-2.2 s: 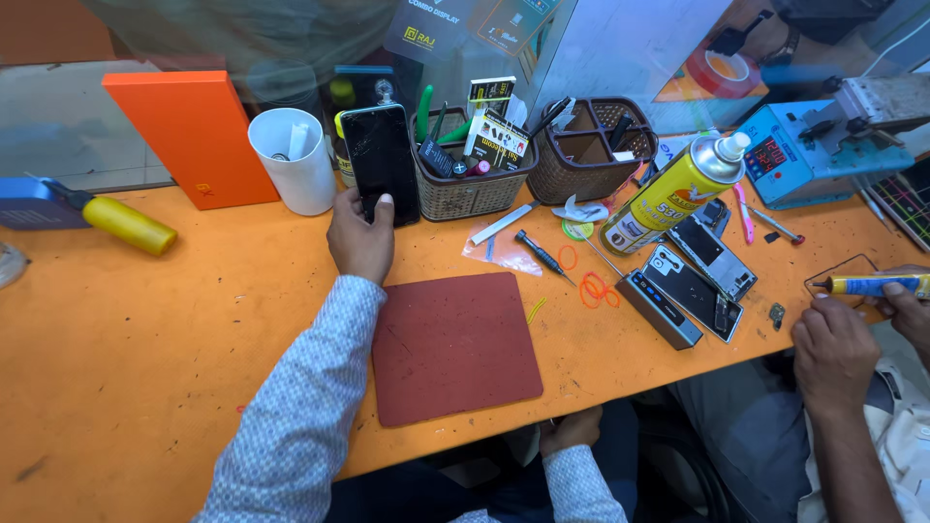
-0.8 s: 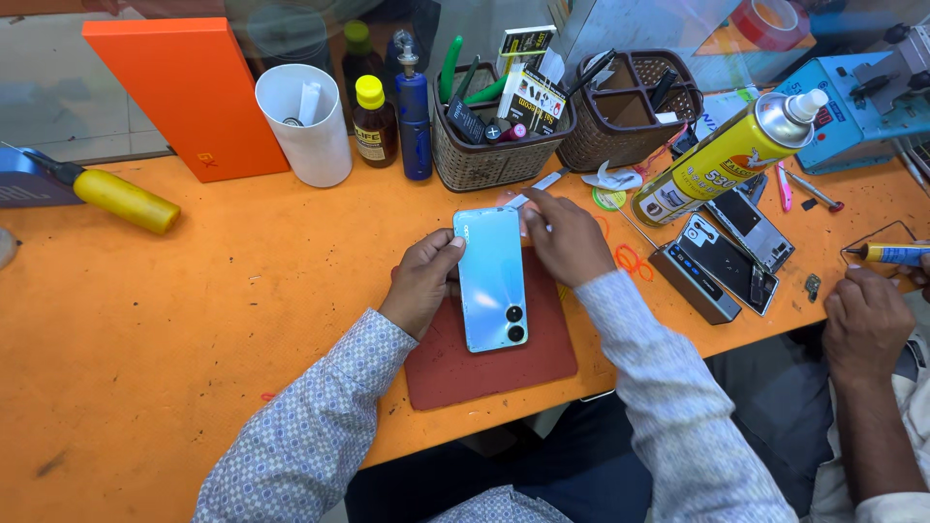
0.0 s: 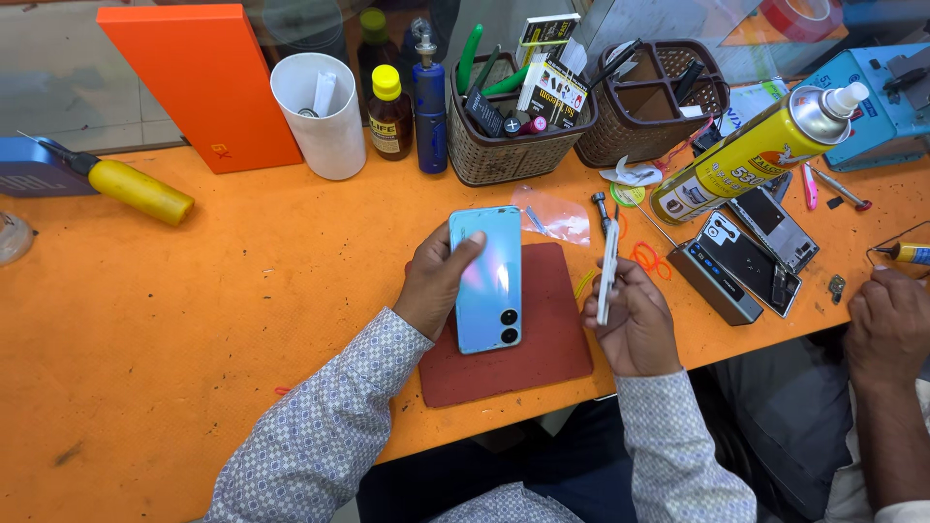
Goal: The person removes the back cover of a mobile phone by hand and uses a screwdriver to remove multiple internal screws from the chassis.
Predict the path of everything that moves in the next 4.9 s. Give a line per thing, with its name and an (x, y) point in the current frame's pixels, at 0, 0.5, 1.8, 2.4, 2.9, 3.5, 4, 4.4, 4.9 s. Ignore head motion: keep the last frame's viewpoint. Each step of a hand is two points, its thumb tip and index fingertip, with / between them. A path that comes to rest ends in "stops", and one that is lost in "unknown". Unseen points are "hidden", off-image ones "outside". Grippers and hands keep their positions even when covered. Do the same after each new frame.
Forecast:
light blue smartphone: (487, 279) (481, 290) (491, 301) (491, 305) (494, 300) (527, 283) (532, 280) (516, 287) (521, 288)
phone back cover: (487, 282) (481, 293) (491, 304) (490, 308) (494, 307) (528, 287) (535, 284) (519, 291) (520, 293)
dual camera lens cover: (509, 325) (510, 332) (513, 339) (509, 345) (511, 337) (513, 337) (516, 337) (518, 337) (518, 330)
white craft knife: (607, 270) (577, 265) (547, 255) (536, 243) (543, 251) (559, 272) (565, 268) (610, 310) (603, 271)
left hand: (475, 235)/(487, 236) (430, 220)/(504, 234) (448, 235)/(517, 245) (445, 236)/(512, 257) (507, 278)/(524, 266) (545, 289)/(534, 245) (552, 305)/(543, 255) (536, 303)/(551, 258) (533, 292)/(526, 266)
right hand: (616, 289)/(600, 261) (583, 295)/(576, 260) (536, 246)/(542, 235) (539, 251)/(541, 249) (549, 264)/(540, 256) (556, 282)/(562, 273) (564, 281)/(570, 291) (563, 274)/(566, 297) (590, 256)/(590, 238)

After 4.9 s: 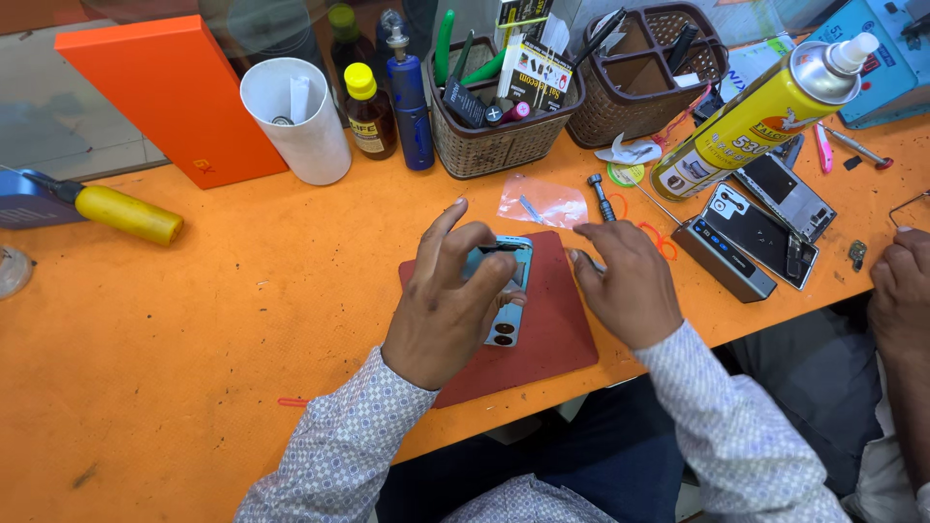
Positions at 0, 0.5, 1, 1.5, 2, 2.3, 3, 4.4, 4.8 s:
light blue smartphone: (503, 291) (495, 291) (485, 299) (484, 291) (494, 314) (478, 302) (474, 300) (441, 312) (360, 271)
phone back cover: (503, 295) (493, 304) (478, 329) (505, 358) (550, 347) (563, 350) (576, 362) (620, 395) (685, 414)
dual camera lens cover: (503, 334) (499, 331) hidden hidden hidden (510, 315) (510, 316) (501, 335) (434, 280)
left hand: (518, 292)/(506, 267) (478, 287)/(485, 221) (439, 286)/(532, 277) (503, 333)/(525, 279) (528, 371)/(525, 276) (504, 359)/(513, 277) (491, 345)/(507, 274) (449, 320)/(470, 257) (363, 272)/(383, 214)
right hand: (578, 248)/(577, 229) (530, 287)/(526, 256) (496, 352)/(490, 307) (521, 358)/(516, 327) (476, 367)/(511, 289) (501, 377)/(534, 304) (496, 369)/(553, 313) (530, 399)/(595, 330) (583, 389)/(657, 335)

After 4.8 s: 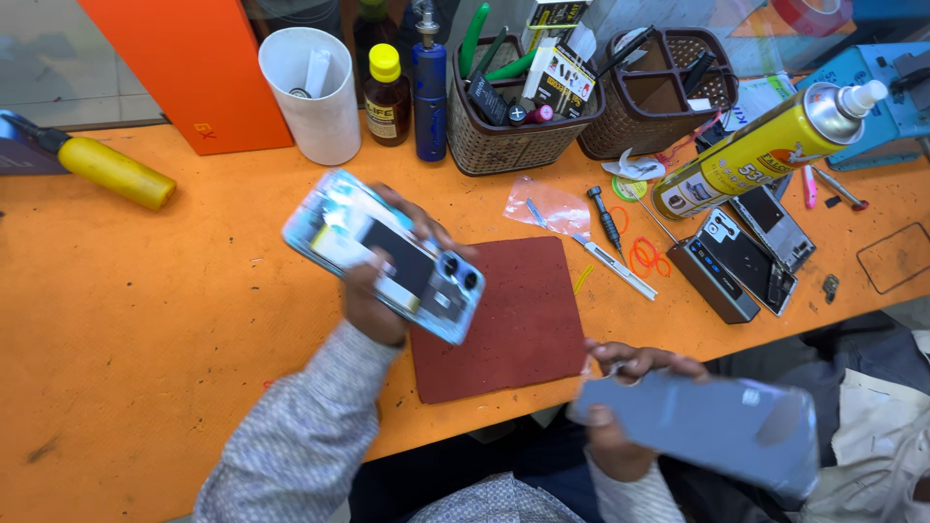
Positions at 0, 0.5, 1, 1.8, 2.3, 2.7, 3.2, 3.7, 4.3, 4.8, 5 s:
light blue smartphone: (385, 257) (493, 419) (548, 303) (508, 324) (517, 326) (519, 327) (520, 328) (509, 329) (505, 326) (499, 324) (488, 318)
phone back cover: (697, 424) (505, 237) (414, 234) stops
dual camera lens cover: (459, 273) (446, 463) (493, 282) (505, 284) (509, 298) (509, 302) (512, 306) (512, 298) (550, 231) (386, 201) (386, 201)
left hand: (392, 258)/(412, 202) (522, 420)/(547, 449) (427, 237)/(527, 262) (484, 264)/(539, 250) (489, 279)/(537, 243) (489, 288)/(543, 248) (494, 296)/(545, 250) (483, 283)/(526, 239) (477, 266)/(521, 242) (480, 254)/(525, 278) (454, 245)/(501, 250)
right hand: (591, 394)/(667, 347) (528, 264)/(525, 228) (610, 327)/(602, 315) (508, 322)/(522, 294) (502, 325)/(520, 304) (498, 326)/(515, 309) (501, 328)/(517, 314) (502, 313)/(506, 307) (546, 251)/(548, 225) (564, 270)/(563, 259) (615, 331)/(617, 319)

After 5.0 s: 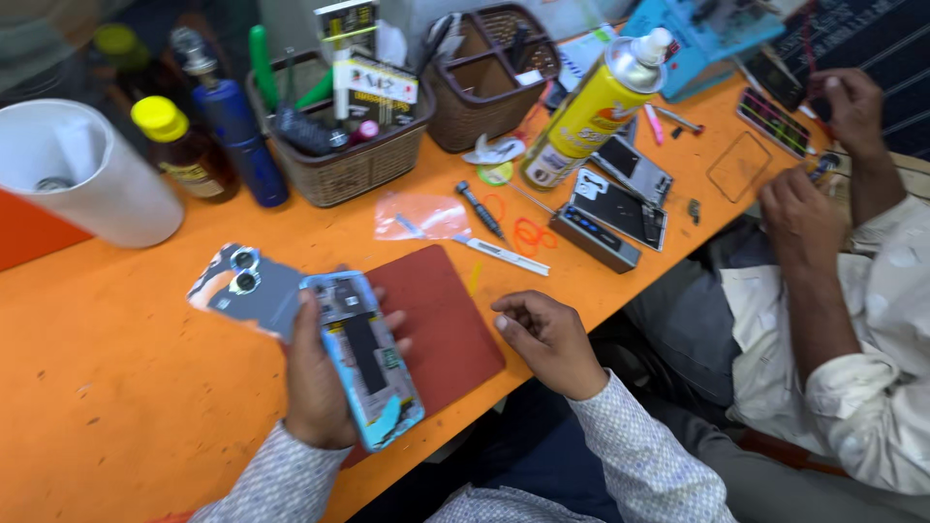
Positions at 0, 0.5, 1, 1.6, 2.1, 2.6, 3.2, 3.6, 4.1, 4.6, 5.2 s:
light blue smartphone: (363, 359) (354, 342) (381, 352) (376, 367) (360, 367) (380, 354) (372, 356) (398, 348) (410, 352) (410, 352) (399, 349)
left hand: (298, 296)/(359, 281) (283, 285)/(341, 260) (320, 281)/(406, 277) (321, 291)/(398, 299) (274, 302)/(372, 283) (285, 308)/(368, 279) (282, 309)/(345, 262) (298, 291)/(354, 272) (378, 313)/(350, 294) (401, 340)/(369, 299) (336, 309)/(328, 281)
right hand: (498, 323)/(498, 310) (730, 207)/(720, 206) (741, 164)/(737, 161) (417, 330)/(420, 313) (468, 305)/(471, 287) (395, 430)/(422, 317) (393, 450)/(421, 343) (442, 417)/(450, 316) (441, 415)/(447, 324) (484, 265)/(485, 250) (404, 411)/(427, 314)

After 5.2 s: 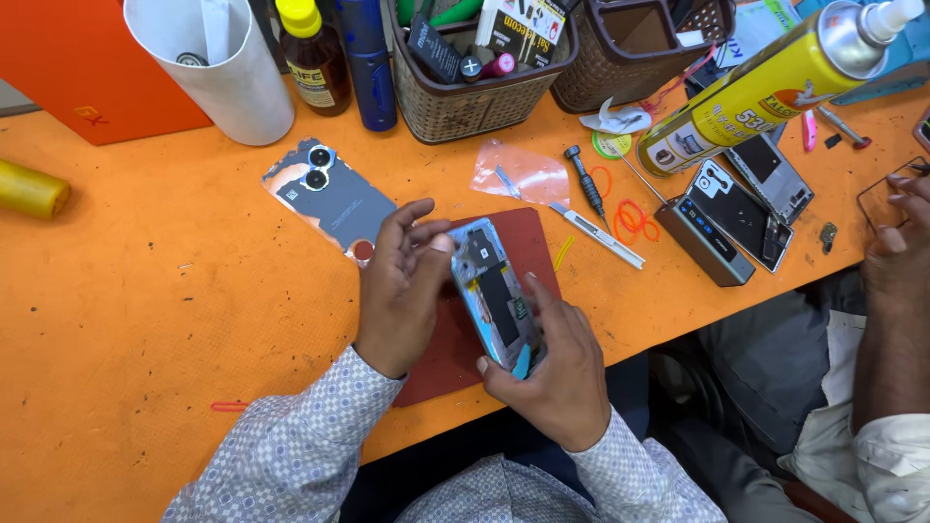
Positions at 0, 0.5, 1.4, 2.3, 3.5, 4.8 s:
light blue smartphone: (496, 301) (470, 319) (472, 324) (465, 326) (456, 327) (448, 333)
black precision screwdriver: (587, 185) (597, 177) (561, 291) (535, 284) (516, 289) (505, 278)
left hand: (447, 242)/(440, 211) (485, 303)/(478, 236) (488, 322)/(459, 236) (485, 315)/(484, 267) (452, 283)/(454, 258) (433, 279)/(451, 254)
right hand: (483, 362)/(530, 272) (593, 184)/(603, 170) (546, 297)/(578, 270) (524, 317)/(517, 291) (523, 299)/(526, 279) (513, 313)/(487, 278)

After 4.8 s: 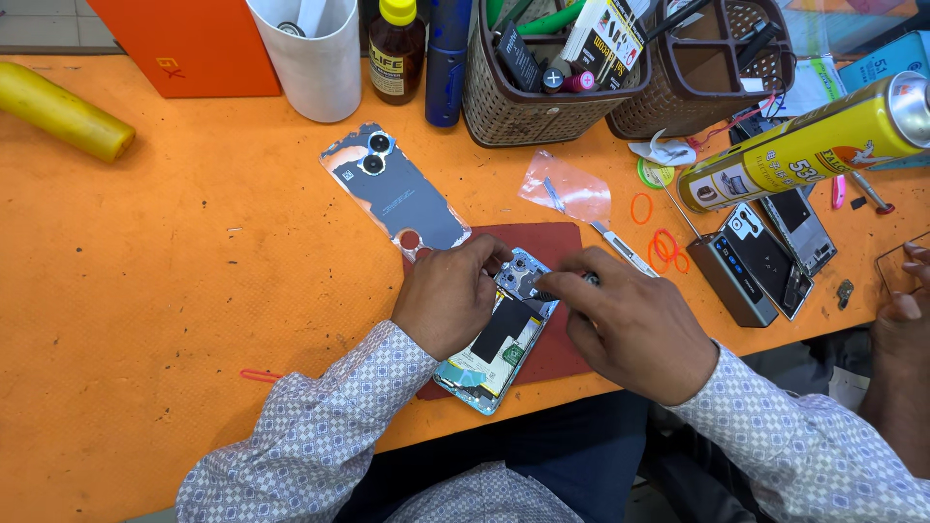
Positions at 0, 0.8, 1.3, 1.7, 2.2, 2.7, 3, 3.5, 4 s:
black precision screwdriver: (581, 280) (559, 269) (553, 254) (553, 260) (562, 258) (570, 248) (565, 246) stops
left hand: (482, 277)/(502, 255) (484, 273)/(502, 255) (482, 264)/(494, 250) (483, 264)/(495, 253) (487, 270)/(496, 259) (500, 274)/(498, 267) (500, 275)/(497, 268) (496, 263)/(490, 259) (454, 234)/(449, 197)
right hand: (566, 318)/(546, 281) (535, 305)/(529, 273) (534, 288)/(528, 264) (534, 297)/(523, 263) (553, 270)/(557, 257) (565, 261)/(572, 246) (555, 268)/(565, 250) stops

